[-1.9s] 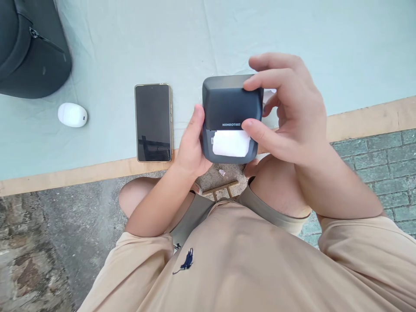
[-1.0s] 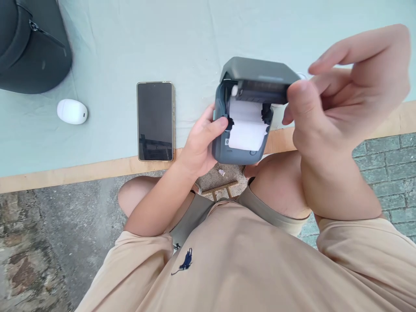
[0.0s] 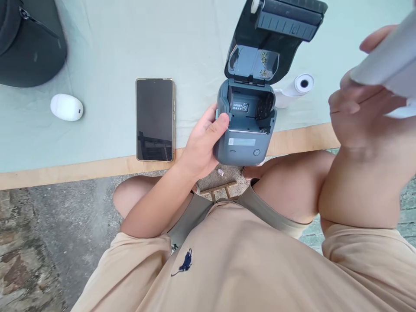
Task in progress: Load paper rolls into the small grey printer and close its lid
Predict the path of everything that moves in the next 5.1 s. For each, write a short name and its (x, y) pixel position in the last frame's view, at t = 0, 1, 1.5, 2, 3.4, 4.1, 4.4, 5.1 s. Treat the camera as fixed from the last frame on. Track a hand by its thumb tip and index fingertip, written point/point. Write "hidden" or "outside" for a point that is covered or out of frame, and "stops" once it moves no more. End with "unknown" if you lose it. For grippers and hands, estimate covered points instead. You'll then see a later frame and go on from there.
thin paper roll with wide black core: (387, 61) (298, 84) stops
white paper roll with narrow core: (297, 88) (298, 87) (301, 86) (305, 86) (252, 127) (239, 160) (241, 158) (237, 156)
left hand: (227, 107)/(243, 107) (229, 105)/(243, 102) (229, 105)/(243, 103) (234, 106)/(243, 100) (245, 146)/(229, 92) (228, 112)/(240, 102) (233, 117)/(238, 107) (212, 103)/(237, 109)
right hand: outside/(346, 33) (284, 105)/(288, 76) unknown

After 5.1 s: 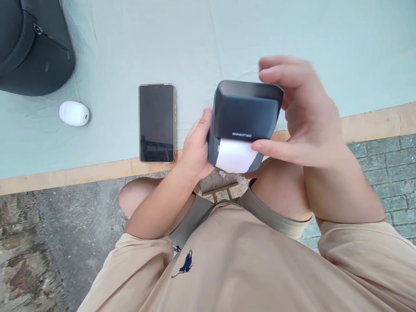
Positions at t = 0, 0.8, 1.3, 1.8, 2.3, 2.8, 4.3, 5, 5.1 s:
thin paper roll with wide black core: (293, 85) (293, 85) (293, 85) (293, 85) (301, 73) hidden (248, 127) (242, 153) (240, 153)
white paper roll with narrow core: (236, 155) (255, 126) (375, 46) (345, 58) stops
left hand: (211, 106)/(235, 110) (240, 115)/(244, 108) (230, 108)/(241, 107) (229, 110)/(244, 108) (221, 108)/(239, 106) (225, 107)/(238, 103) (245, 140)/(237, 109) (232, 119)/(239, 110) (231, 118)/(240, 108)
right hand: (251, 146)/(258, 79) (253, 130)/(249, 109) (390, 41)/(373, 29) (325, 83)/(354, 35) (288, 77)/(298, 49) unknown

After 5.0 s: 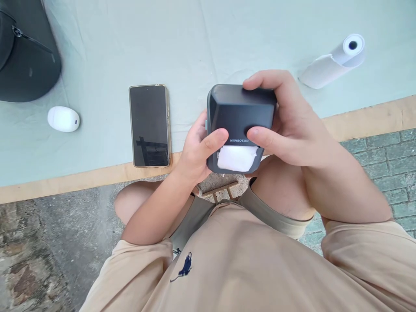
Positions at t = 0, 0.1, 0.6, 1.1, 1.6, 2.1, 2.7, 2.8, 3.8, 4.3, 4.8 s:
thin paper roll with wide black core: (237, 157) (236, 157) (233, 155) (241, 121) (247, 125) (337, 54) (284, 89) stops
white paper roll with narrow core: (344, 54) (344, 54) (344, 54) (344, 54) (344, 54) (344, 54) (344, 54) (344, 54) (275, 89) (243, 106) (242, 125)
left hand: (225, 121)/(234, 110) (224, 121)/(235, 108) (202, 110)/(229, 106) (219, 113)/(234, 108) (233, 123)/(238, 108) (220, 109)/(226, 101) (219, 111)/(226, 102) (220, 111)/(226, 101) (227, 111)/(231, 102) (224, 111)/(229, 103) (240, 148)/(224, 100)
right hand: (246, 136)/(240, 92) (245, 135)/(239, 93) (247, 150)/(239, 86) (289, 85)/(301, 64) (246, 126)/(242, 106) (371, 50)/(306, 46) (268, 113)/(288, 68) (278, 106)/(304, 60) unknown

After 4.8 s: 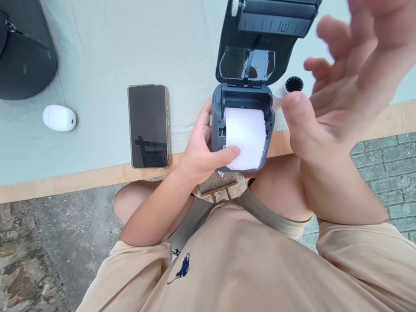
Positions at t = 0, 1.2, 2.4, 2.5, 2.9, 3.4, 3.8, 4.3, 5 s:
thin paper roll with wide black core: (289, 90) (289, 90) (289, 90) (289, 90) (289, 90) (289, 90) (289, 90) (288, 90) (270, 98)
white paper roll with narrow core: (245, 128) (239, 166) (247, 123) (251, 124) (258, 129) (390, 52) (332, 56) stops
left hand: (242, 151)/(226, 101) (232, 126)/(234, 109) (221, 114)/(234, 107) (227, 115)/(237, 109) (238, 125)/(242, 110) (224, 111)/(231, 103) (224, 111)/(233, 101) (220, 111)/(230, 103) (224, 113)/(232, 102)

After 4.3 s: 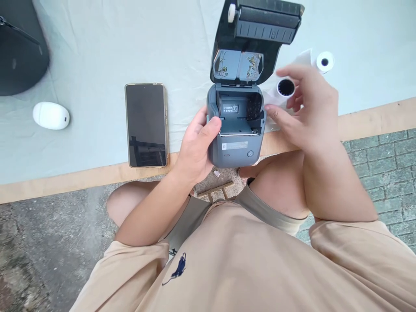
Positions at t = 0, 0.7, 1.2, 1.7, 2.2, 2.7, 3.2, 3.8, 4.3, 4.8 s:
small grey label printer: (236, 125) (237, 125) (235, 126) (240, 127) (239, 126) (241, 129) (238, 128) (242, 130) (243, 131) (239, 128)
thin paper roll with wide black core: (281, 93) (267, 104) (238, 115) (242, 128) (239, 158) (239, 157) (232, 155) (247, 126) (333, 98) (299, 106)
left hand: (219, 111)/(228, 104) (223, 113)/(230, 103) (221, 111)/(228, 106) (242, 140)/(231, 110) (224, 123)/(224, 102) (206, 103)/(234, 106) (202, 101)/(227, 117) (234, 122)/(233, 106) (228, 119)/(236, 107) (214, 113)/(233, 110)
right hand: (263, 113)/(274, 77) (258, 125)/(286, 63) (246, 124)/(245, 123) (276, 102)/(320, 5) (257, 130)/(250, 88) (258, 128)/(248, 78) (248, 154)/(248, 84) (244, 125)/(237, 107) (315, 116)/(332, 79) (289, 106)/(296, 88)

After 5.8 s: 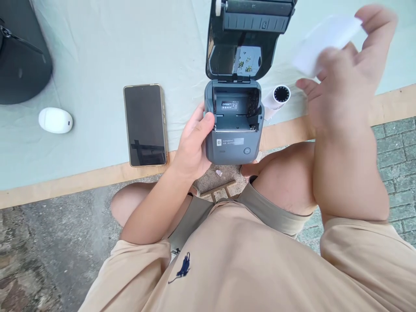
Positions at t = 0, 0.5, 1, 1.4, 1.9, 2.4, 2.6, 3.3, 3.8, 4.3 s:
white paper roll with narrow core: (327, 43) (282, 93) (251, 105) (236, 122) (244, 129) (246, 143) (246, 147) (236, 162) (235, 152) (230, 154)
left hand: (212, 107)/(227, 103) (222, 111)/(228, 97) (225, 113)/(229, 98) (223, 115)/(227, 103) (238, 158)/(212, 89) (240, 166)/(209, 85) (239, 169)/(208, 81) (228, 134)/(229, 113) (200, 106)/(230, 105) (201, 101)/(230, 118)
right hand: (316, 66)/(339, 25) (263, 118)/(280, 66) (254, 118)/(256, 109) (242, 146)/(243, 136) (278, 101)/(283, 66) (258, 131)/(264, 119) (258, 133)/(259, 129) (247, 143)/(240, 113) (264, 137)/(261, 97) (257, 152)/(248, 108)

